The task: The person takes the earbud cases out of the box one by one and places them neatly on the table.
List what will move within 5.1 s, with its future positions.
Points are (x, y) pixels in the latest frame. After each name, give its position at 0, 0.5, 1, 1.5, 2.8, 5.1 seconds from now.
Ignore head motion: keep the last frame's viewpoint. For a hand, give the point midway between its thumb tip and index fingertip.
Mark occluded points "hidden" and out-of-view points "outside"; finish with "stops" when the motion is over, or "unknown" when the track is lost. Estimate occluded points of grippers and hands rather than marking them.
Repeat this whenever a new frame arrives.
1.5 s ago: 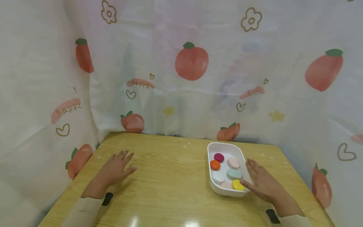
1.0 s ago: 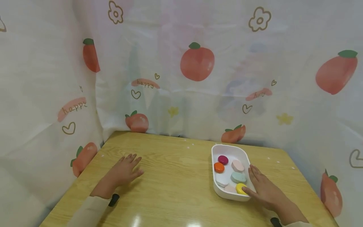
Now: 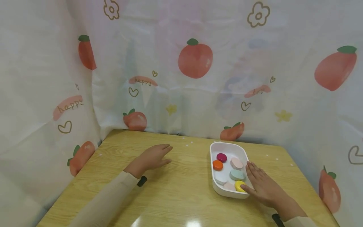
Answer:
left hand: (178, 154) (191, 148) (204, 143) (215, 144) (236, 155) unknown

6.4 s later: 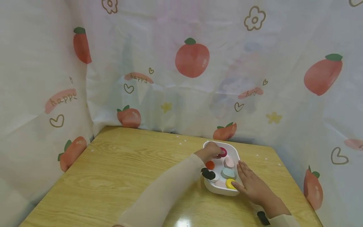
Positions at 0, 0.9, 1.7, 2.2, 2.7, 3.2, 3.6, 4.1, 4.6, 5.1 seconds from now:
magenta round earbud case: (222, 152) (214, 145) (198, 143) (192, 149) (188, 153) (185, 156) stops
left hand: (230, 151) (222, 143) (206, 143) (200, 147) (196, 150) (192, 154) (191, 156) (191, 155) (190, 156) (189, 153)

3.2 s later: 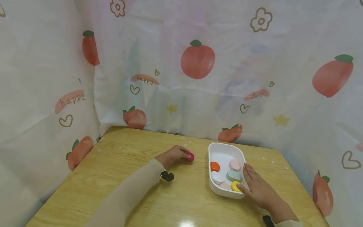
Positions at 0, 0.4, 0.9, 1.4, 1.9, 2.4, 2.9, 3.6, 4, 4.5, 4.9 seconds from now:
left hand: (197, 156) (196, 158) (196, 157) (195, 157) (194, 155) (193, 147) (205, 145) (218, 145) (227, 150) (233, 154) (237, 155)

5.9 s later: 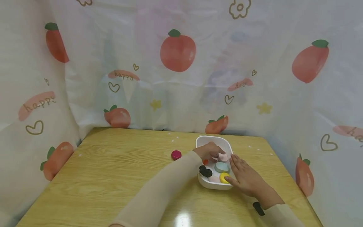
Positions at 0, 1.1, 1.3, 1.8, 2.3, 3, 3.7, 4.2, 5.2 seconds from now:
pale pink earbud case: (223, 157) (225, 157) (225, 156) (222, 151) (217, 148) (200, 143) (182, 142) (174, 144) (166, 150)
left hand: (229, 154) (230, 156) (229, 155) (227, 151) (224, 147) (207, 141) (189, 140) (181, 142) (172, 147)

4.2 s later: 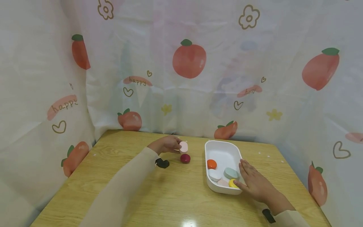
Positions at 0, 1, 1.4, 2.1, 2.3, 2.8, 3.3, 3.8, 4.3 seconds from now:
pale pink earbud case: (183, 147) (175, 153) (174, 154) stops
left hand: (190, 146) (181, 150) (180, 152) (180, 154) (180, 155) (180, 154) (179, 153) (178, 152) (182, 144)

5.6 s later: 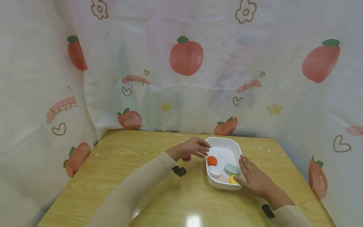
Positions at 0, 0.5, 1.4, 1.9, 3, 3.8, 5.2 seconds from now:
mint green earbud case: (231, 170) (231, 170) (231, 170) (231, 170) (234, 171) (233, 169) (226, 156)
left hand: (216, 149) (224, 153) (235, 158) (237, 161) (239, 171) (239, 169) (234, 157)

